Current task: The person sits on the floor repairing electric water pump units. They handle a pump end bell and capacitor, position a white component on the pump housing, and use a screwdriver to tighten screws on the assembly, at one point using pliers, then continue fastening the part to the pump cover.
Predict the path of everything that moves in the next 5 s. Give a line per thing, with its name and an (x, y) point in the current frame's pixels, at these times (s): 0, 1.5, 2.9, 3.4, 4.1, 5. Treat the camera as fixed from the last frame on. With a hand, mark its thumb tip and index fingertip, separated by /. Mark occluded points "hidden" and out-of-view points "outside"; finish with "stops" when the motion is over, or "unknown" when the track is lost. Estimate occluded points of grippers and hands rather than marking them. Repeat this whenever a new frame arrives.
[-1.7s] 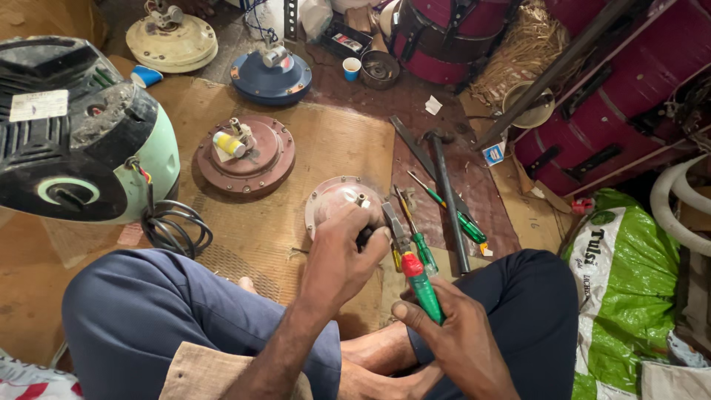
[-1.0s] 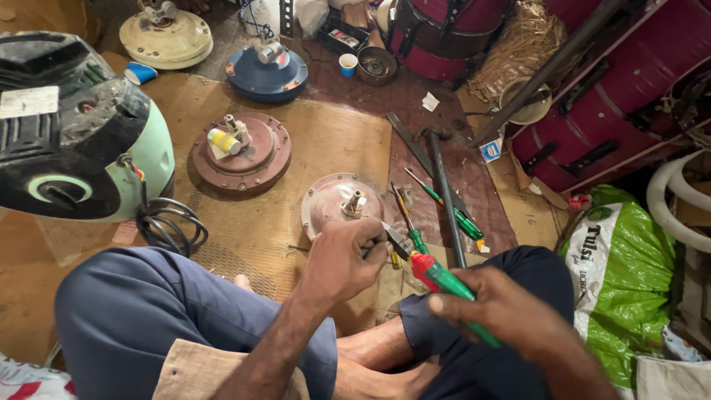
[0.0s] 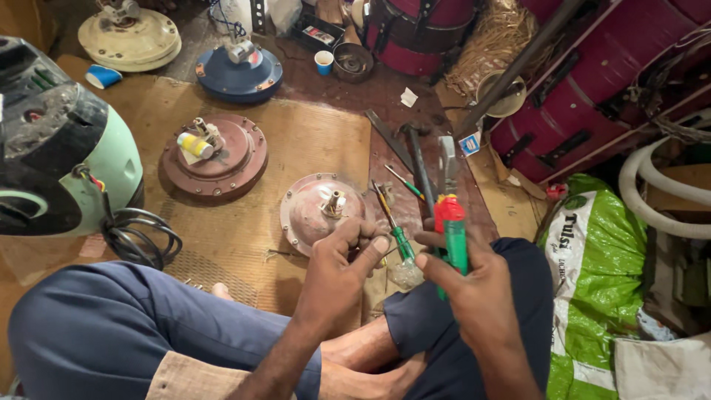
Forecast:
pliers with green and red handles: (450, 213) (412, 275) (409, 276) (406, 274) stops
left hand: (383, 243)/(383, 242) (385, 242)/(383, 239) (382, 241)/(372, 236) (382, 240)/(371, 230) (380, 238)/(372, 227) (373, 235)/(368, 234)
right hand: (421, 260)/(424, 235) (417, 318)/(400, 312) (401, 318)/(400, 312) (397, 316)/(398, 301) (400, 315)/(401, 303) (399, 316)/(407, 301)

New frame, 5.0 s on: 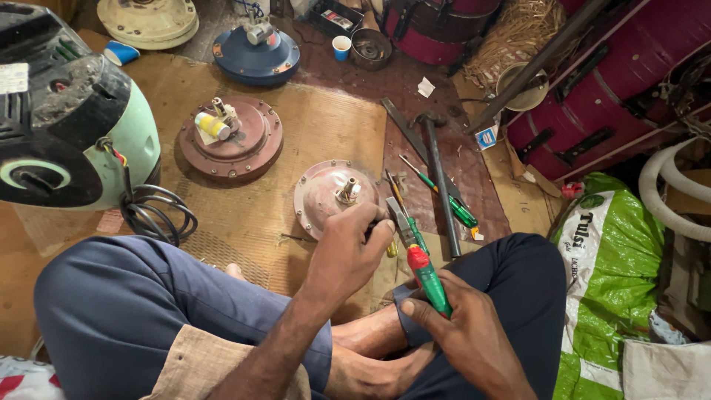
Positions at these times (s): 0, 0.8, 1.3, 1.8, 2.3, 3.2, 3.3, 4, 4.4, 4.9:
pliers with green and red handles: (418, 260) (424, 256) (460, 196) (425, 188) stops
white cylindrical capacitor with wires: hidden hidden (354, 277) (369, 270) (403, 210) (342, 184) (343, 183) (352, 181) stops
left hand: (387, 224)/(381, 222) (390, 232)/(381, 233) (371, 227)/(375, 223) (363, 218)/(365, 211) (323, 192)/(328, 184) (344, 189)/(344, 181) (345, 188)/(347, 179) (359, 186)/(352, 181) (352, 179)/(354, 178) (348, 180)/(348, 181)
right hand: (408, 305)/(417, 292) (422, 292)/(429, 300) (445, 215)/(464, 222) (374, 254)/(365, 248) (398, 221)/(399, 204) (353, 172)/(359, 173) (351, 171)/(354, 174) (364, 171)/(358, 172) (361, 170)/(355, 172) (358, 172)/(352, 171)

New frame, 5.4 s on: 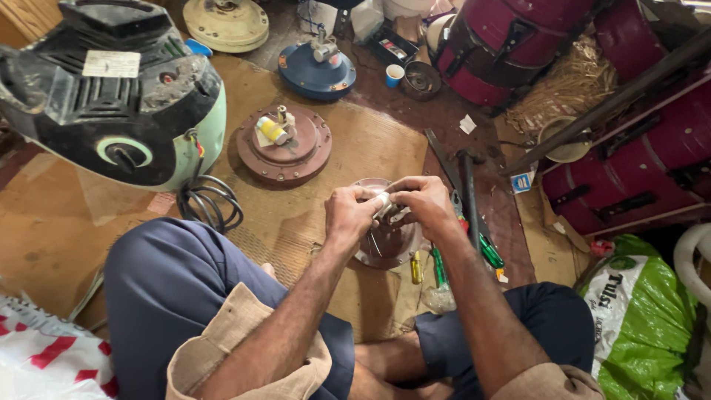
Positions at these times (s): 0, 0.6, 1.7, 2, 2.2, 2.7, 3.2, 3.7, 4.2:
left hand: (381, 198)/(378, 196) (375, 191)/(379, 195) (382, 199)/(368, 203) (383, 197)/(373, 200) (381, 198)/(370, 205) (376, 203)/(362, 211) (355, 212)/(377, 206) (368, 211)/(374, 205) (359, 199)/(360, 193)
right hand: (393, 195)/(386, 193) (393, 197)/(384, 189) (398, 195)/(393, 193) (393, 198)/(389, 188) (392, 200)/(388, 185) (430, 221)/(426, 209) (405, 240)/(401, 232) (386, 235)/(385, 230) (375, 241)/(379, 226)

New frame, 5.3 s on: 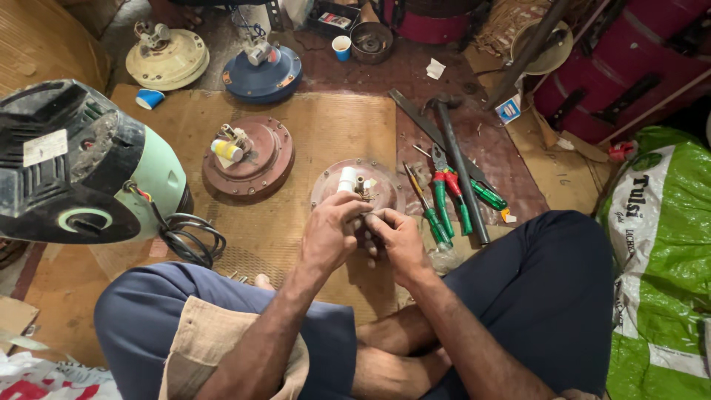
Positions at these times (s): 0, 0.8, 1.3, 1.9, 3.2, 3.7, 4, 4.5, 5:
left hand: (349, 233)/(368, 208) (351, 205)/(355, 190) (358, 210)/(363, 197) (358, 209)/(365, 197) (358, 207)/(369, 193) (360, 216)/(371, 199) (365, 217)/(371, 201) (360, 211)/(369, 199) (367, 208)/(372, 198)
right hand: (369, 218)/(365, 224) (373, 204)/(377, 193) (371, 212)/(375, 210) (374, 214)/(376, 209) (380, 204)/(379, 193) (380, 205)/(378, 205) (381, 204)/(383, 211) (381, 214)/(382, 194) (386, 201)/(382, 209)

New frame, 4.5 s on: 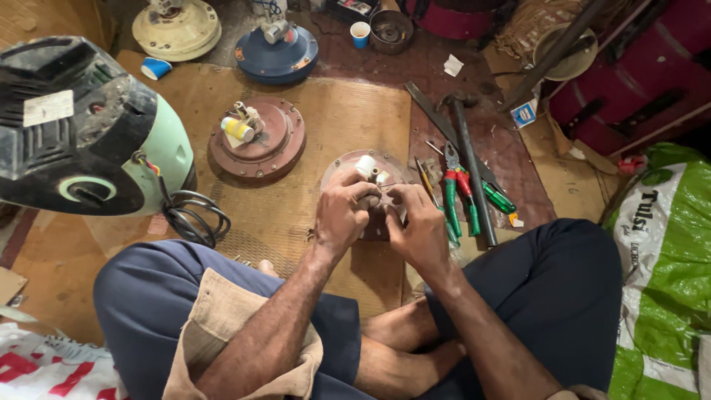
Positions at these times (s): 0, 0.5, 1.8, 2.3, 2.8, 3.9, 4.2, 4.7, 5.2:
left hand: (367, 204)/(377, 192) (374, 202)/(380, 192) (375, 201)/(379, 192) (377, 199)/(381, 191) (376, 204)/(381, 195) (378, 203)/(383, 192) (377, 201)/(382, 193) (382, 207)/(381, 192) (379, 202)/(381, 192)
right hand: (389, 209)/(393, 189) (392, 197)/(388, 204) (395, 211)/(400, 196) (388, 201)/(391, 191) (386, 199)/(389, 210) (386, 196)/(388, 189) (388, 197)/(388, 198) (399, 201)/(400, 189) (387, 196)/(387, 197)

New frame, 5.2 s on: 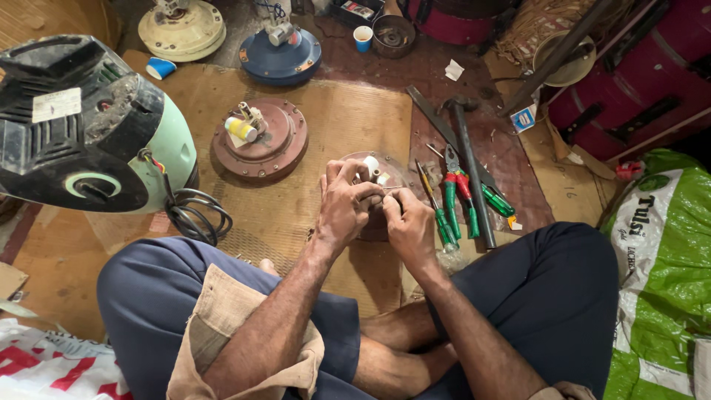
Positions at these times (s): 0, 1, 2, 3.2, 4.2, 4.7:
left hand: (380, 203)/(381, 193) (353, 189)/(368, 176) (364, 187)/(366, 176) (373, 190)/(380, 181) (376, 200)/(385, 191) (374, 201)/(381, 189)
right hand: (387, 197)/(387, 198) (386, 194)/(391, 188) (393, 192)/(397, 189) (393, 188)/(394, 181) (393, 194)/(396, 198) (406, 197)/(404, 180)

